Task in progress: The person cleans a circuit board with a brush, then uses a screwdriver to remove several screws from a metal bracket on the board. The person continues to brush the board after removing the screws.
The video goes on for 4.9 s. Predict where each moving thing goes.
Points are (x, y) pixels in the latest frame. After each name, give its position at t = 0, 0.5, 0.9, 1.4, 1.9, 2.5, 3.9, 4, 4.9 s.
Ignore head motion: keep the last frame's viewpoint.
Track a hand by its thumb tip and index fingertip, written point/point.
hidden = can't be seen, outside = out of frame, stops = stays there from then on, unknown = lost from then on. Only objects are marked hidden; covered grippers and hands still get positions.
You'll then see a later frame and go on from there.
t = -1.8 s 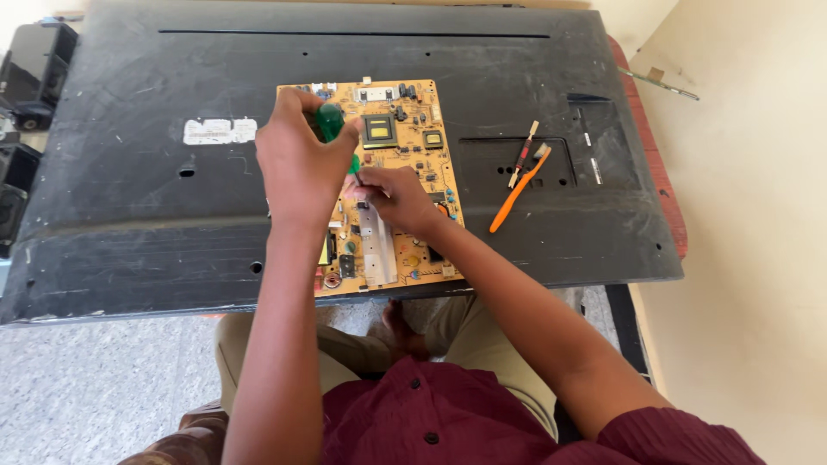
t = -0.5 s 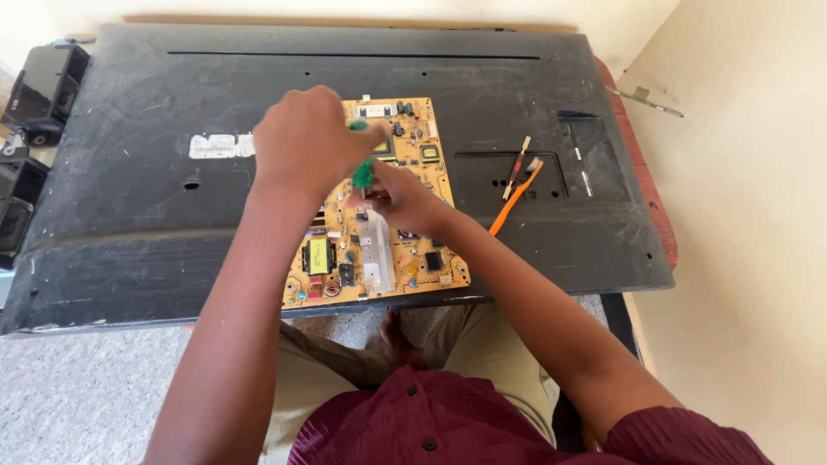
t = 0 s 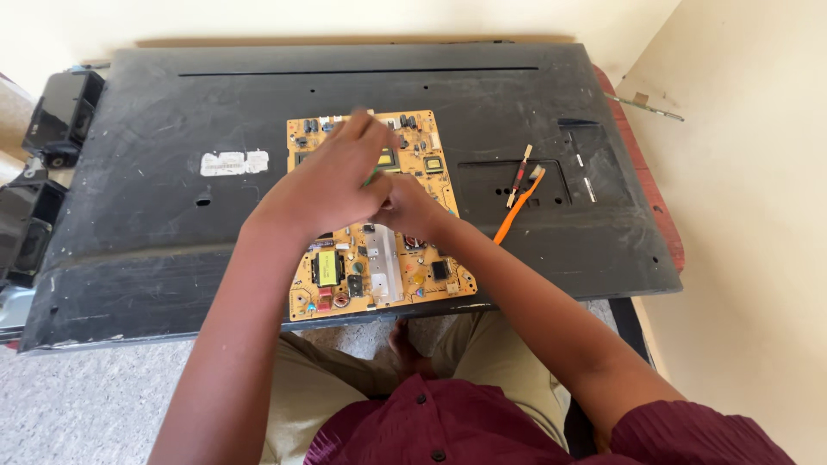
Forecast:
green-handled screwdriver: (376, 181) (365, 175) (396, 180) (459, 187) (454, 197) (453, 198) (465, 189) (471, 182) (487, 136)
small metal screws: hidden hidden hidden hidden (269, 227) hidden (243, 226) stops
left hand: (378, 177)/(386, 145) (371, 133)/(341, 161) (371, 230)/(364, 221) (323, 200)/(327, 200) (263, 216)/(255, 198) (243, 226)/(246, 218) (342, 212)/(341, 203) (343, 212)/(342, 206) (351, 223)/(344, 220)
right hand: (365, 218)/(364, 198) (361, 219)/(362, 206) (376, 215)/(366, 185) (409, 207)/(417, 187) (408, 215)/(415, 196) (409, 217)/(416, 198) (417, 211)/(420, 195) (427, 204)/(429, 191) (502, 193)/(518, 208)

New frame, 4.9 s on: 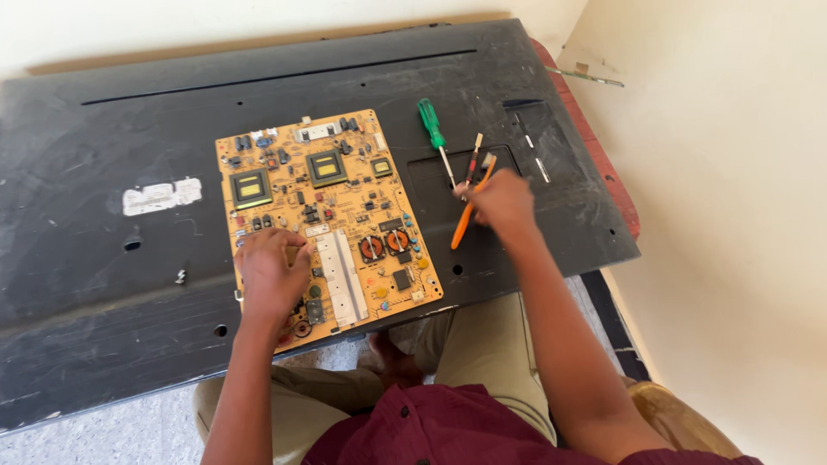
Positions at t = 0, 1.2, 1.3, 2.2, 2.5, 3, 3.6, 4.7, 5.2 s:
orange toothbrush: (472, 203) (366, 273) (367, 274) (364, 272) (369, 266) (367, 263) (366, 274) (384, 287) (383, 304)
left hand: (308, 249)/(300, 246) (336, 330)/(330, 302) (336, 330)/(330, 301) (343, 324)/(328, 292) (340, 279)/(321, 263) (341, 276)/(320, 246) (333, 272)/(318, 241) (328, 257)/(317, 240) (329, 259)/(316, 239)
right hand: (461, 194)/(480, 206) (385, 304)/(380, 273) (384, 305)/(378, 274) (382, 299)/(376, 272) (384, 292)/(380, 261) (391, 304)/(378, 260) (382, 339)/(385, 279) (431, 288)/(387, 279) (435, 328)/(395, 295)

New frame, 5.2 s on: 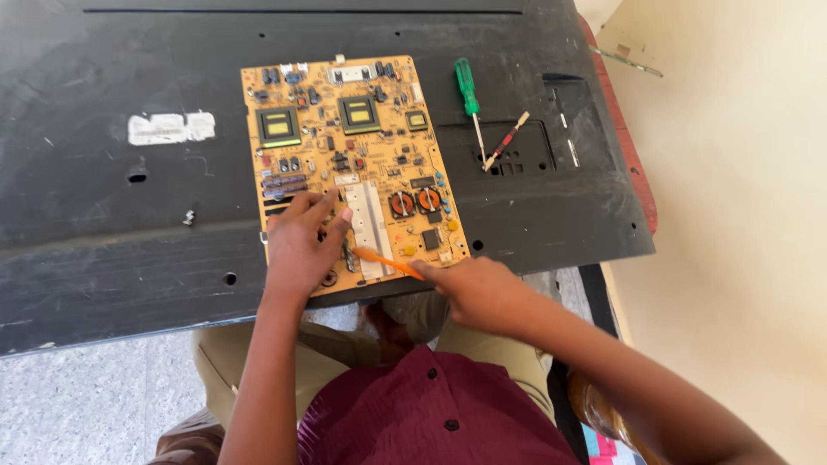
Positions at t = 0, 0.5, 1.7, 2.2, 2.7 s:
orange toothbrush: (403, 267) (411, 325) (408, 285) (401, 272) (379, 274)
right hand: (451, 297)/(412, 260) (443, 364)/(415, 313) (448, 325)/(409, 282) (432, 334)/(404, 273) (414, 338)/(389, 276)

